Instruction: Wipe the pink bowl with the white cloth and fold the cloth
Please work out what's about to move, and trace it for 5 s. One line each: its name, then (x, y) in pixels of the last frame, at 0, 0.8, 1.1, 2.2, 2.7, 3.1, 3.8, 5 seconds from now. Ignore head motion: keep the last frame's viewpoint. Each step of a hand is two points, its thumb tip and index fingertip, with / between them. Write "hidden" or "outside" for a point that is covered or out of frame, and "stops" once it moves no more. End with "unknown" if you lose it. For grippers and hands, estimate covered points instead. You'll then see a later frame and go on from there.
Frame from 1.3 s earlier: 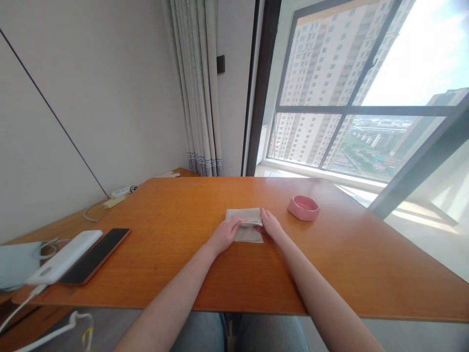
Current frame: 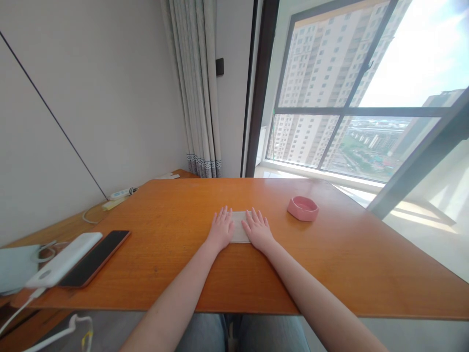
white cloth: (240, 227) (306, 238) (328, 241) stops
pink bowl: (303, 208) (303, 208) (303, 208) (303, 208) (303, 208) (292, 205) (277, 202) (167, 209)
left hand: (233, 223)/(232, 212) (233, 229)/(230, 218) (234, 230)/(231, 219) (233, 232)/(238, 230) (233, 227)/(234, 221) (234, 228)/(236, 227) (234, 228)/(237, 225) (173, 218)/(164, 217)
right hand: (242, 223)/(247, 212) (314, 237)/(315, 230) (311, 233)/(306, 219) (233, 227)/(229, 226) (256, 209)/(261, 193) unknown

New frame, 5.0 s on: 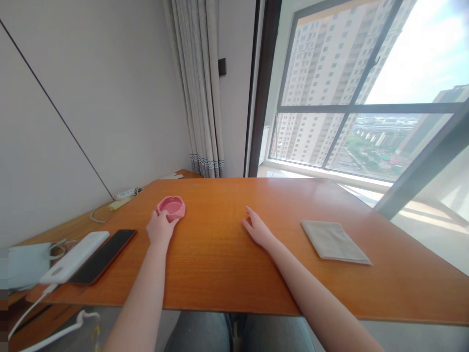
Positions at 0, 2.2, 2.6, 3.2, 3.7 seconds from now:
white cloth: (333, 242) (198, 228) (145, 246) stops
pink bowl: (171, 209) (158, 213) stops
left hand: (177, 218)/(168, 217) (194, 228)/(192, 220) (134, 244)/(131, 232) (180, 229)/(182, 221) (248, 222)/(253, 216)
right hand: (243, 221)/(245, 207) (228, 230)/(225, 221) (226, 234)/(225, 224) (226, 231)/(225, 223) (243, 216)/(243, 210)

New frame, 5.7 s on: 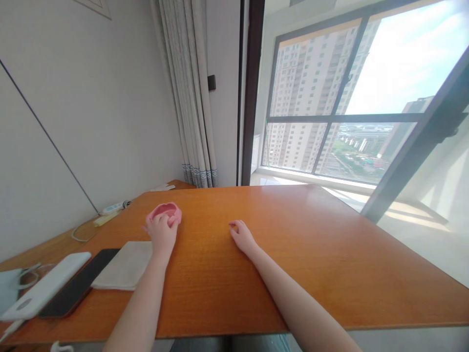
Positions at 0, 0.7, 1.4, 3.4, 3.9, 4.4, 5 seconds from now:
white cloth: (128, 265) (128, 265) (135, 263) (233, 226) (234, 223) (227, 226) (224, 232)
pink bowl: hidden (229, 227) (229, 228) (230, 230) (228, 220) (223, 221) (217, 222)
right hand: (232, 228)/(229, 225) (239, 219)/(235, 215) (238, 219)/(235, 218) (232, 234)/(229, 237) (225, 235)/(227, 230) (224, 238)/(223, 236) (226, 237)/(220, 237)

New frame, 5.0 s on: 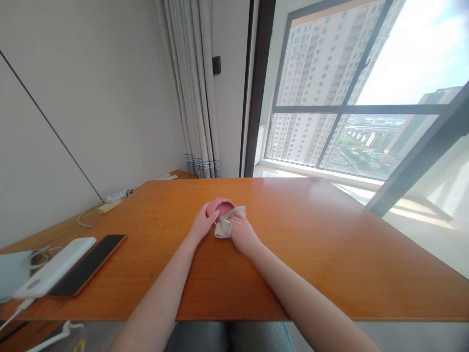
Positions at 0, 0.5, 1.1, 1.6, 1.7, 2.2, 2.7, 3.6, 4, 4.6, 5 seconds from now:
left hand: (219, 210)/(218, 206) (220, 208)/(217, 201) (218, 207)/(215, 203) (223, 211)/(220, 207) (222, 211)/(218, 207) (221, 212)/(215, 202) (221, 209)/(218, 208) (216, 210)/(213, 205) (222, 210)/(216, 204) (221, 211)/(210, 203) (214, 209)/(205, 198)

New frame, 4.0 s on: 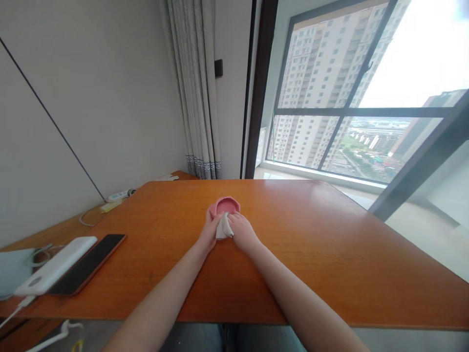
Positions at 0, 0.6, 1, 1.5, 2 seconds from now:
left hand: (221, 211)/(215, 205) (220, 213)/(209, 204) (213, 210)/(204, 199) (216, 212)/(212, 204) (217, 214)/(214, 207)

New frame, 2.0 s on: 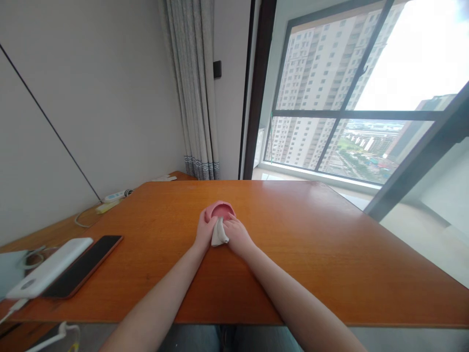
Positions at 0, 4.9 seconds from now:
white cloth: (220, 232) (234, 209)
left hand: (216, 215)/(213, 208) (218, 210)/(222, 201)
right hand: (222, 229)/(219, 230) (232, 214)/(230, 202)

